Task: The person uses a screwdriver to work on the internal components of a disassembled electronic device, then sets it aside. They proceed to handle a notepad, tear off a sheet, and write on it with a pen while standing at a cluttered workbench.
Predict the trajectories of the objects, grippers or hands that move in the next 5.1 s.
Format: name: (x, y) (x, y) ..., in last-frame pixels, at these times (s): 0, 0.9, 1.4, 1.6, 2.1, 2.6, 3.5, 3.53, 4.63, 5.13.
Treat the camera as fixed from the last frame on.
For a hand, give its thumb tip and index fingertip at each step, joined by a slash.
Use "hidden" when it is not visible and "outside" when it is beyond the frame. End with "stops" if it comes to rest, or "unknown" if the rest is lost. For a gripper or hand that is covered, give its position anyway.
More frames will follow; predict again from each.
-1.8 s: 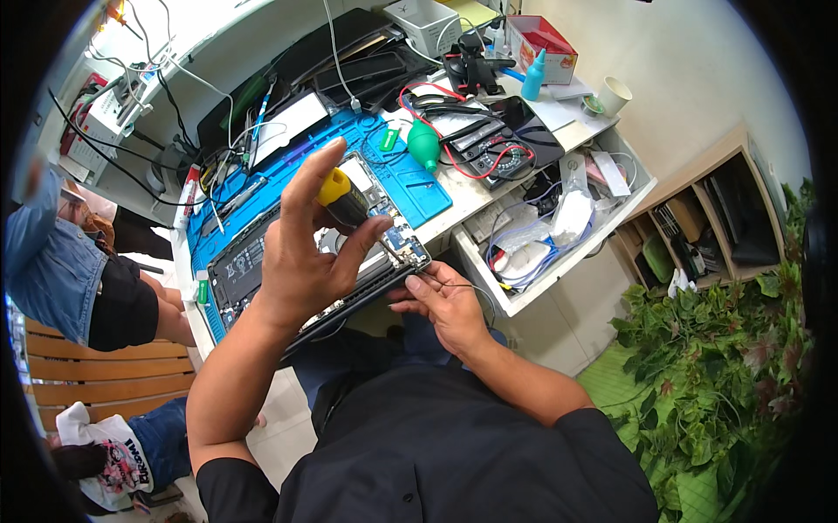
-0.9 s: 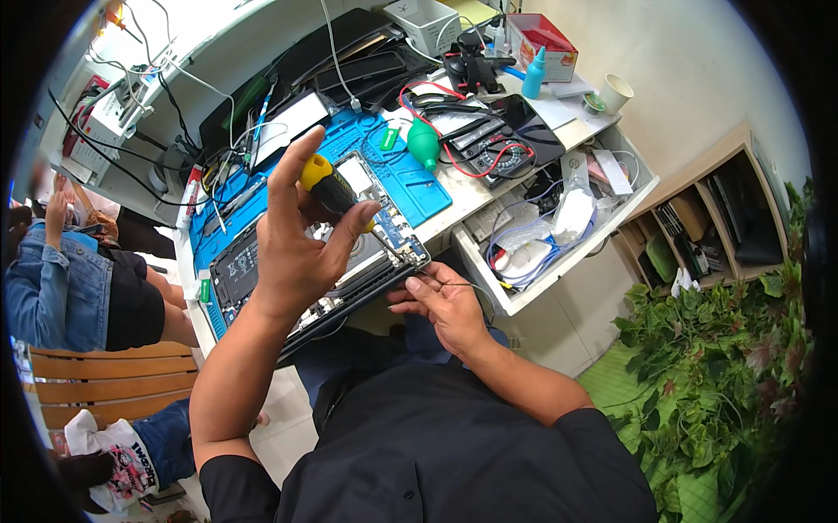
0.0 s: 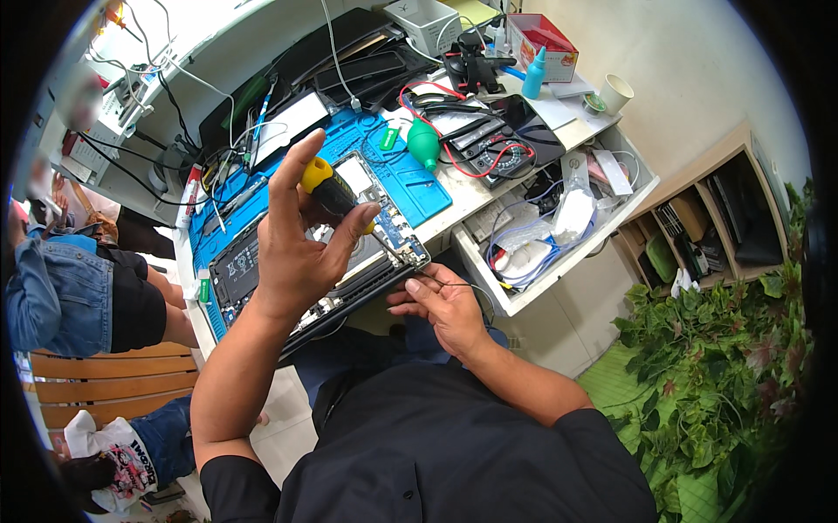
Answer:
yellow and black screwdriver: (339, 197) (360, 243) hidden hidden hidden hidden hidden hidden hidden hidden
left hand: (371, 212)/(316, 133) (367, 269)/(378, 230) (394, 235)/(403, 211) (404, 243)/(425, 215) (402, 237)/(403, 224) (389, 222)/(392, 208) (403, 232)/(399, 211) (402, 232)/(398, 210) (423, 220)/(411, 160) (414, 228)/(409, 151)
right hand: (412, 281)/(406, 270) (401, 281)/(395, 271) (412, 253)/(409, 251) (415, 253)/(413, 252) (414, 253)/(412, 252) (414, 252)/(414, 252) (417, 252)/(418, 251) (416, 252)/(418, 251) (414, 251)/(415, 253) (422, 261)/(423, 260)

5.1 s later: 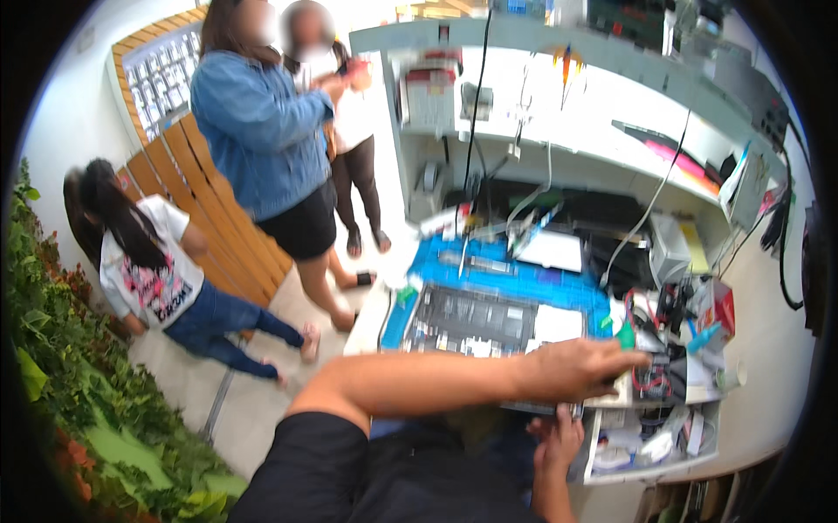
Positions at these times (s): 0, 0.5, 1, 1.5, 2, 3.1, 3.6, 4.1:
yellow and black screwdriver: hidden (607, 378) (601, 378) (597, 384) (607, 272) (620, 253) (615, 248) (605, 235)
left hand: (611, 387)/(649, 351) (607, 389)/(654, 351) (603, 387)/(653, 352) (600, 394)/(638, 363) (611, 291)/(616, 210) (620, 263)/(634, 218) (616, 256)/(631, 215) (605, 240)/(611, 193)
right hand: (564, 405)/(561, 405) (565, 400)/(564, 402) (568, 400)/(563, 399) (559, 403)/(554, 399) (548, 414)/(546, 409) (527, 425)/(529, 415) (524, 421)/(525, 411) (531, 416)/(535, 403)

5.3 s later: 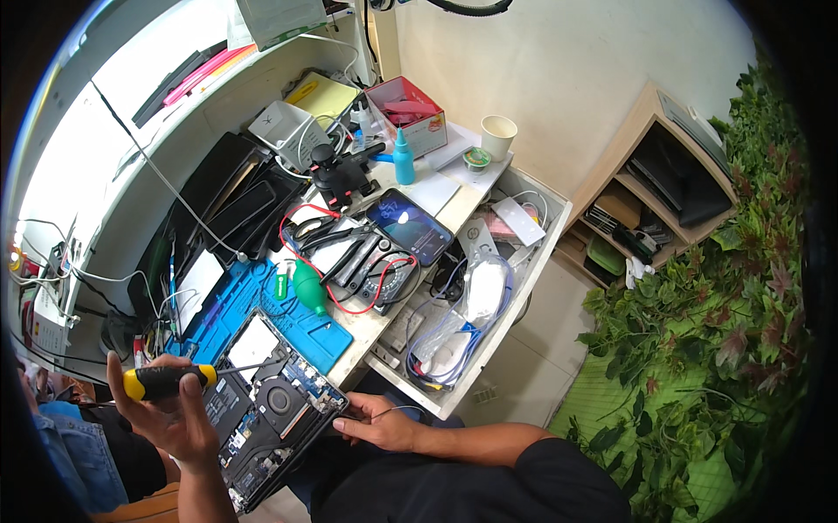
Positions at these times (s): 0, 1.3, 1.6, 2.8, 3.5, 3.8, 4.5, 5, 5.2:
yellow and black screwdriver: (177, 380) (187, 420) (187, 414) (195, 401) (197, 396) (200, 395) (202, 394) (201, 391) (198, 398)
left hand: (183, 378)/(111, 350) (184, 419)/(127, 400) (184, 409)/(128, 391) (192, 397)/(136, 380) (195, 392)/(141, 375) stops
right hand: (334, 425)/(330, 418) (472, 239)/(442, 217) (476, 252)/(450, 226) (489, 249)/(471, 227) (488, 249)/(470, 227) (486, 250)/(466, 227) (480, 257)/(451, 224) stops

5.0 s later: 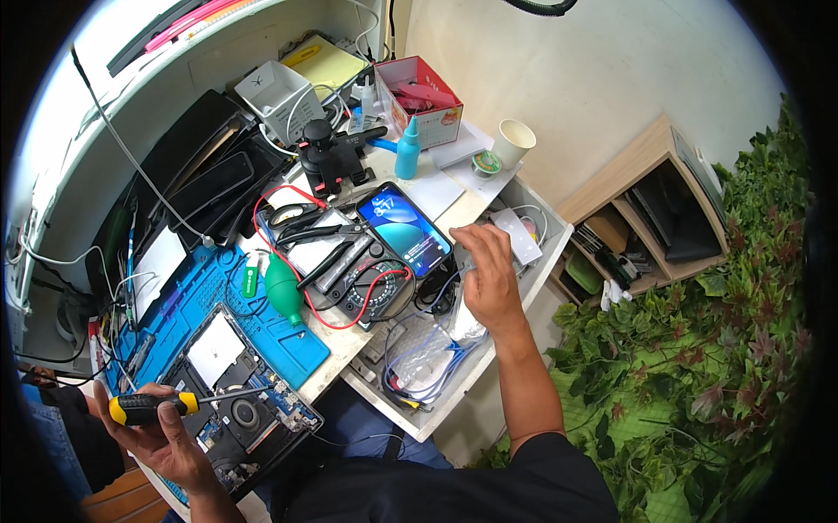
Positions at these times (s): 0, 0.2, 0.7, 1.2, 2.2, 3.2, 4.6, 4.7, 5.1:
yellow and black screwdriver: (161, 407) (158, 415) (172, 442) (192, 422) (227, 434) (241, 412) hidden hidden hidden
left hand: (158, 404)/(100, 381) (158, 411)/(98, 387) (183, 435)/(102, 413) (214, 415)/(130, 378) (264, 423)/(175, 398) (271, 400)/(212, 383) (282, 467)/(274, 439) (283, 468)/(279, 441) (272, 462)/(281, 437)
right hand: (478, 271)/(457, 231) (479, 267)/(458, 231) (430, 436)/(414, 424) (329, 457)/(315, 417) (320, 446)/(307, 419) (325, 391)/(315, 390) (297, 421)/(295, 408) stops

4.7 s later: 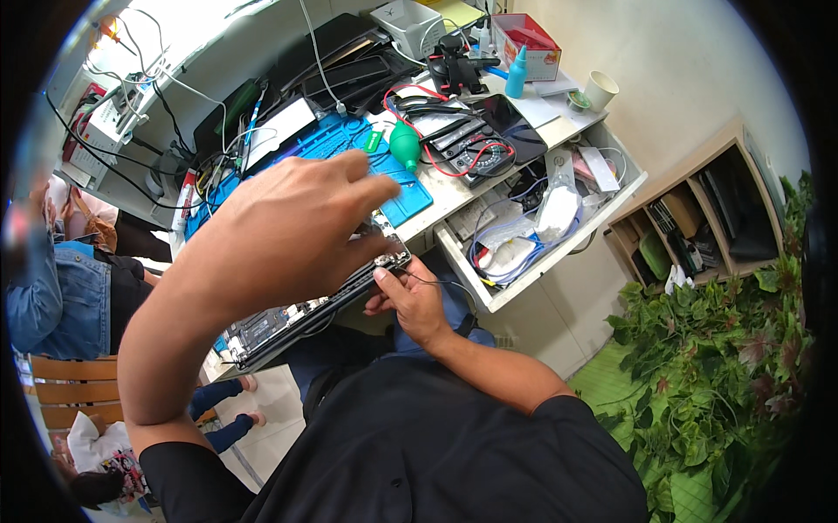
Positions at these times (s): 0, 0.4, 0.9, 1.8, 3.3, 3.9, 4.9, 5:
yellow and black screwdriver: hidden hidden hidden hidden (284, 86) (329, 83) (323, 79) (316, 76)
left hand: (376, 240)/(386, 210) (369, 231)/(389, 207) (367, 232)/(397, 203) (366, 232)/(389, 197) (302, 89)/(261, 45) (349, 90)/(316, 47) (343, 83)/(308, 40) (337, 81)/(300, 37)
right hand: (378, 270)/(378, 264) (379, 271)/(378, 265) (379, 271)/(378, 265) (379, 271)/(378, 265) (387, 278)/(382, 281) (387, 285)/(380, 281) (422, 194)/(423, 185) (405, 142)/(402, 134)

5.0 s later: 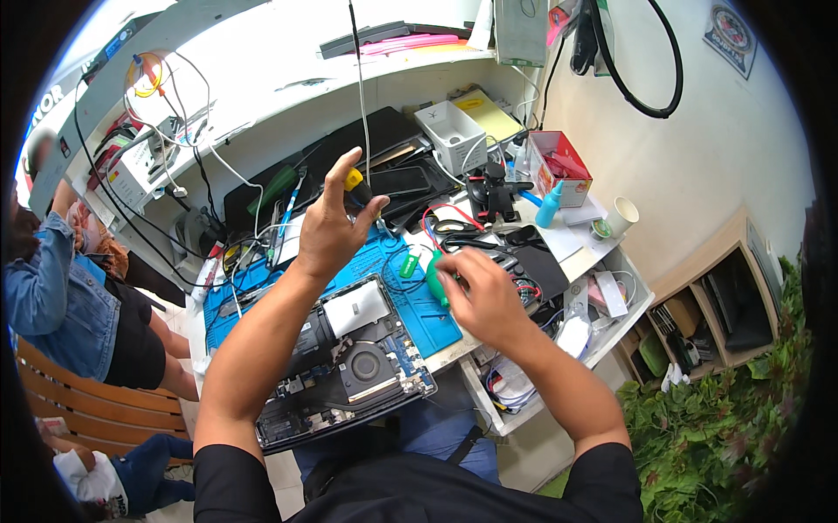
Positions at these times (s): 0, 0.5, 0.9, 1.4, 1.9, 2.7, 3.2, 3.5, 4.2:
yellow and black screwdriver: (364, 196) (332, 207) (297, 225) (259, 248) (218, 286) (258, 305) (367, 343) (372, 343) (401, 371)
left hand: (383, 202)/(353, 150) (357, 213)/(316, 158) (321, 227)/(279, 175) (284, 248)/(227, 195) (257, 280)/(147, 222) (293, 311)/(200, 227) (391, 349)/(347, 279) (398, 354)/(359, 285) (417, 384)/(424, 338)
right hand: (443, 281)/(442, 272) (404, 236)/(404, 234) (410, 236)/(406, 233) (393, 232)/(398, 228) (391, 265)/(381, 282) (397, 344)/(399, 335) (435, 376)/(429, 357) (438, 371)/(428, 361) (436, 367)/(422, 363)

